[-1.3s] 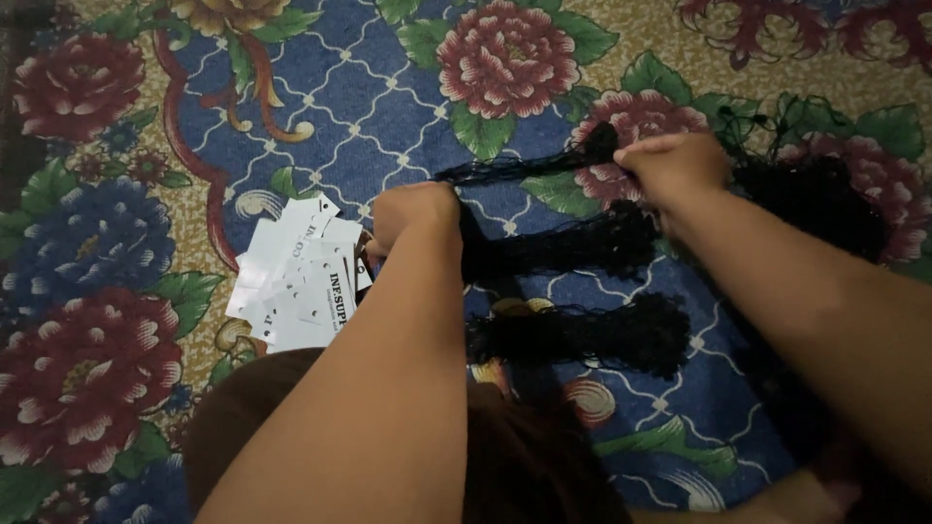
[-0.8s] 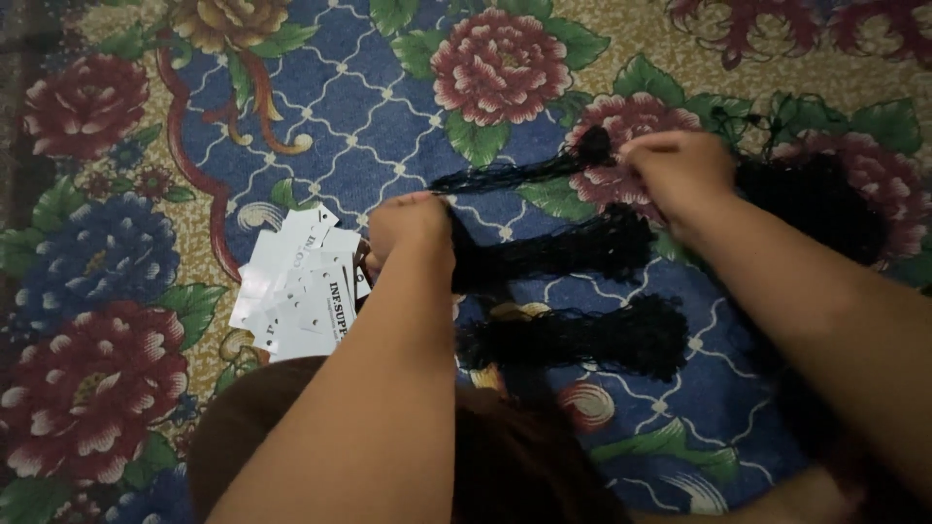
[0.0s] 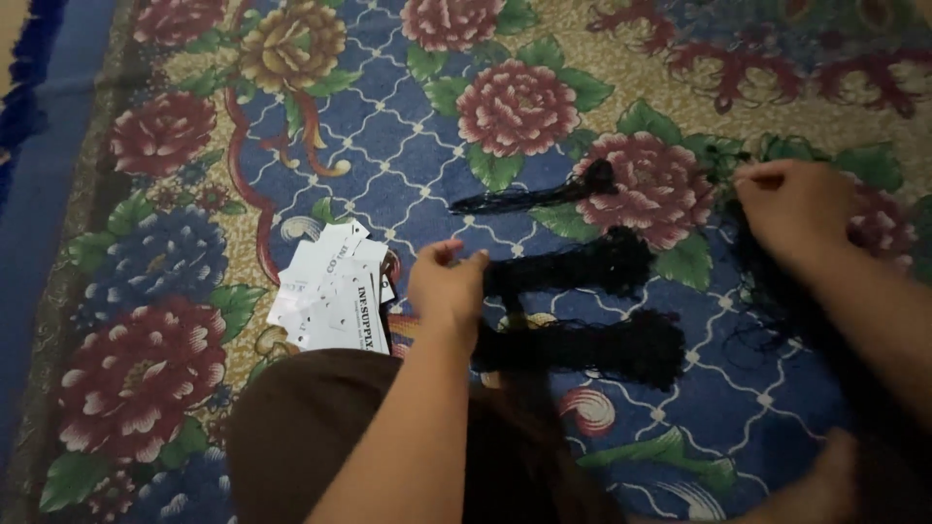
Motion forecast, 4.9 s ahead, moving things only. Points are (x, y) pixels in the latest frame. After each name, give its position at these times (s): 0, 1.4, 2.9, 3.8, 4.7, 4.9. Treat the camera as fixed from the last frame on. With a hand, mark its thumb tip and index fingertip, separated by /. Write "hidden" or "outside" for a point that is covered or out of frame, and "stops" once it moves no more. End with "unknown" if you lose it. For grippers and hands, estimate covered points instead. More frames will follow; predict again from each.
thin black tag string: hidden (703, 314) (595, 345) (546, 213) (534, 188) (534, 188)
left hand: (480, 257)/(461, 249) (616, 320)/(617, 318) (564, 364)/(571, 360) (459, 231)/(462, 238) (452, 206)/(450, 209) (452, 204)/(447, 209)
right hand: (748, 183)/(752, 187) (785, 303)/(794, 284) (621, 354)/(610, 331) (628, 203)/(628, 190) (617, 182)/(620, 171) (618, 182)/(620, 173)

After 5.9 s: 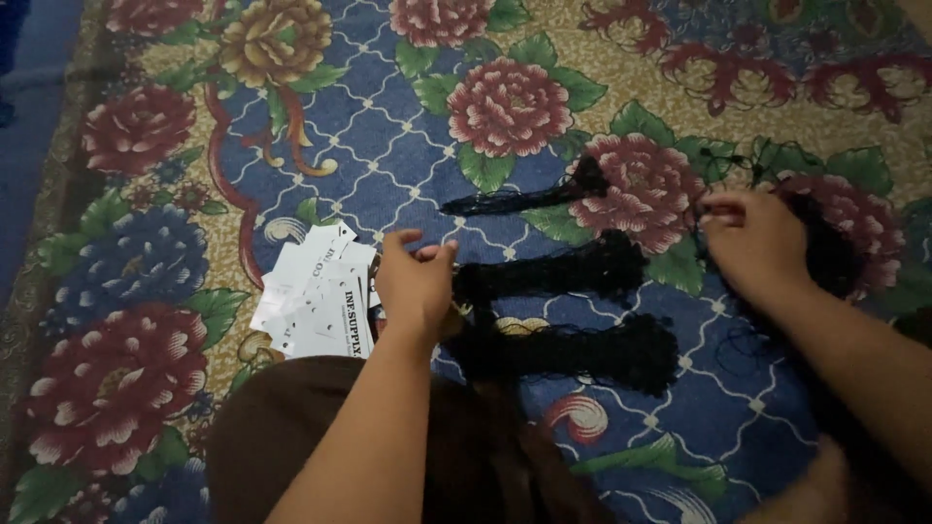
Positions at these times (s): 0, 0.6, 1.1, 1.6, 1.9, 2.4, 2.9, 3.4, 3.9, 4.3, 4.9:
thin black tag string: hidden (721, 252) (657, 320) (679, 314) (679, 323) (597, 404) (586, 357) (566, 306) (578, 312) (561, 275) (530, 207)
left hand: (448, 249)/(419, 238) (494, 284)/(470, 265) (656, 333)/(667, 314) (572, 331)/(573, 315) (533, 347)/(527, 317) (586, 433)/(582, 412) (562, 371)/(562, 360) (466, 317)/(467, 317) (458, 323)/(458, 321) (451, 298)/(451, 305) (440, 225)/(437, 233)
right hand: (714, 228)/(706, 210) (737, 239)/(750, 231) (659, 332)/(666, 314) (799, 315)/(784, 295) (725, 341)/(719, 325) (615, 406)/(610, 393) (618, 364)/(609, 346) (669, 317)/(662, 305) (703, 320)/(689, 309) (676, 266)/(668, 259) (623, 193)/(624, 189)

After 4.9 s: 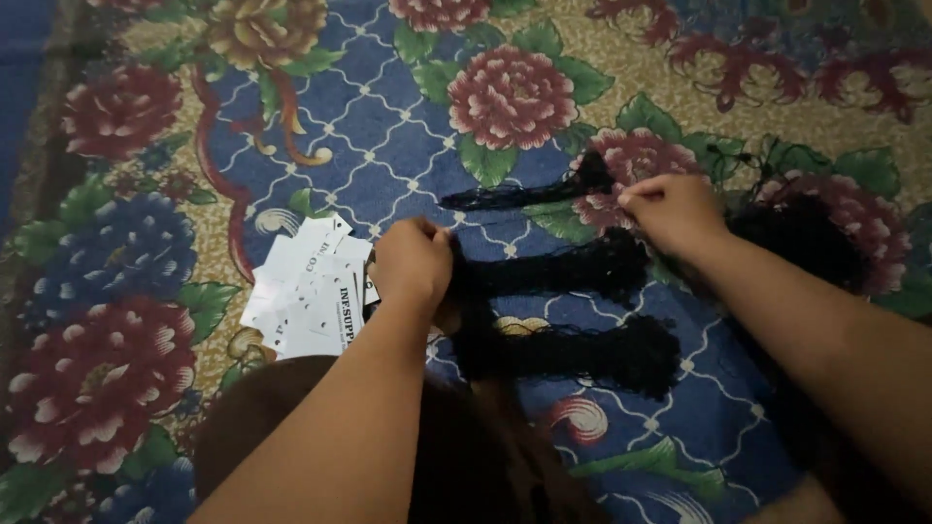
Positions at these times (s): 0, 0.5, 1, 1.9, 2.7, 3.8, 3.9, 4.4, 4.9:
thin black tag string: (534, 217) (530, 199) (530, 195) hidden hidden hidden hidden hidden hidden
thin black tag string: hidden hidden hidden hidden hidden (788, 302) (784, 303) (758, 316) (705, 358)
left hand: (445, 235)/(442, 243) (443, 214)/(437, 225) (443, 210)/(436, 224) (451, 261)/(449, 258) (464, 294)/(466, 287) (503, 342)/(503, 335) (503, 344)/(503, 337) (509, 336)/(509, 329) (711, 372)/(734, 329)
right hand: (627, 205)/(629, 200) (618, 189)/(620, 182) (616, 188)/(621, 181) (704, 258)/(712, 239) (761, 290)/(756, 271) (809, 302)/(808, 281) (802, 301)/(803, 289) (781, 321)/(772, 295) (729, 364)/(726, 353)

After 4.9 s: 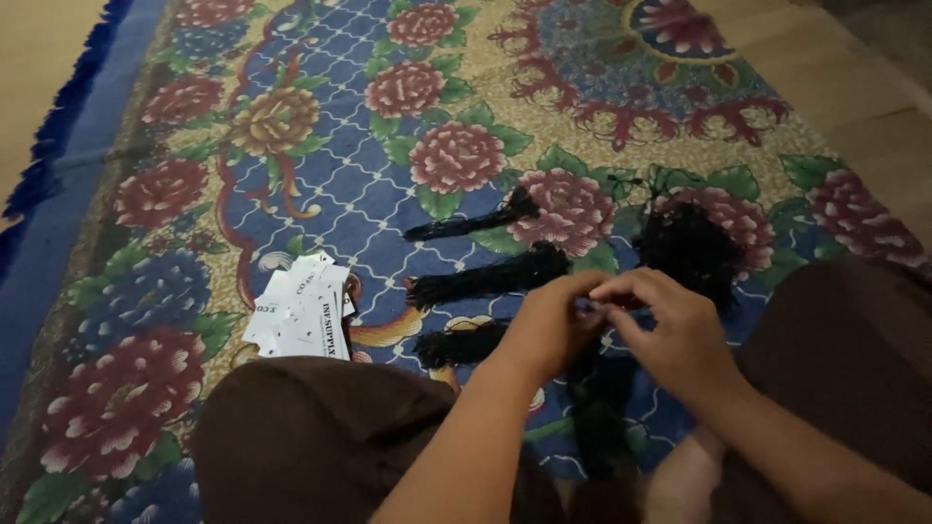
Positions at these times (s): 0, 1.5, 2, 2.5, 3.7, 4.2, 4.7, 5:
thin black tag string: (593, 307) (565, 331) (548, 322) (507, 265) (473, 212) (473, 213) hidden hidden
left hand: (604, 322)/(616, 286) (561, 357)/(561, 310) (519, 332)/(515, 331) (424, 285)/(425, 284) (403, 227)/(400, 234) (404, 229)/(400, 240) (415, 243)/(405, 235) (410, 260)/(403, 256)
right hand: (605, 305)/(598, 294) (569, 343)/(566, 326) (576, 326)/(582, 319) (590, 260)/(593, 255) (544, 206)/(551, 196) (546, 207)/(547, 202) (634, 237)/(642, 231) (675, 264)/(676, 249)

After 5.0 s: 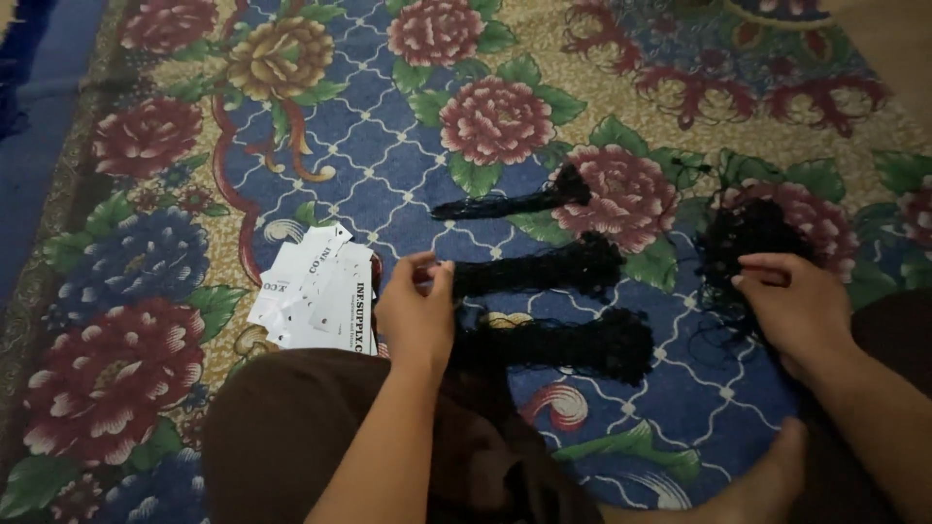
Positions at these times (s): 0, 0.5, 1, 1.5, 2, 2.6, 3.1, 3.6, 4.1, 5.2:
thin black tag string: hidden hidden hidden hidden (752, 290) (803, 261) (655, 320) (676, 317) (735, 292) (642, 315)
left hand: (445, 268)/(434, 260) (449, 281)/(444, 274) (455, 293)/(448, 285) (464, 299)/(455, 291) (468, 307)/(464, 302) (479, 313)/(469, 300) (581, 341)/(571, 300) (664, 322)/(667, 313) (637, 310)/(627, 304) (624, 327)/(634, 316)
right hand: (744, 285)/(745, 267) (722, 283)/(741, 272) (748, 278)/(758, 285) (761, 286)/(752, 287) (771, 286)/(765, 279) (839, 248)/(847, 241) (666, 334)/(669, 310) (689, 317)/(693, 310) (840, 255)/(867, 245) (655, 315)/(652, 304)

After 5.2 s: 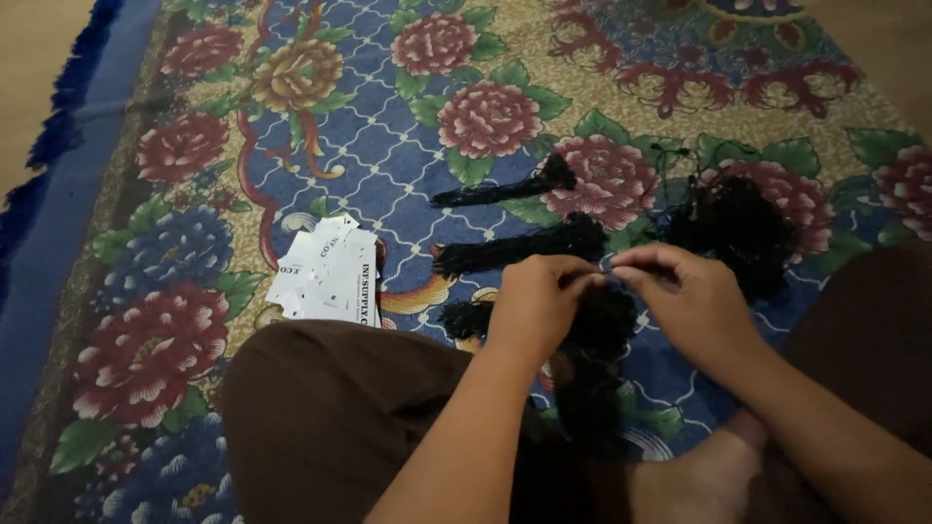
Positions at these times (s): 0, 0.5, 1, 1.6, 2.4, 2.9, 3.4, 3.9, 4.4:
thin black tag string: (607, 274) (568, 245) (510, 194) (496, 183) (494, 183) hidden hidden hidden hidden
thin black tag string: hidden hidden hidden hidden hidden hidden (647, 216) (625, 247) (635, 250)
left hand: (589, 283)/(599, 274) (487, 261)/(490, 260) (427, 212)/(431, 213) (423, 200)/(423, 199) (424, 201)/(421, 199) (422, 203)/(419, 197) (433, 227)/(430, 222) (617, 235)/(616, 265) (628, 261)/(634, 267)
right hand: (621, 274)/(618, 265) (653, 240)/(650, 231) (596, 182)/(599, 179) (570, 178)/(571, 172) (569, 175)/(572, 169) (661, 204)/(674, 202) (656, 209)/(656, 213) (630, 263)/(629, 248) (641, 216)/(623, 225)

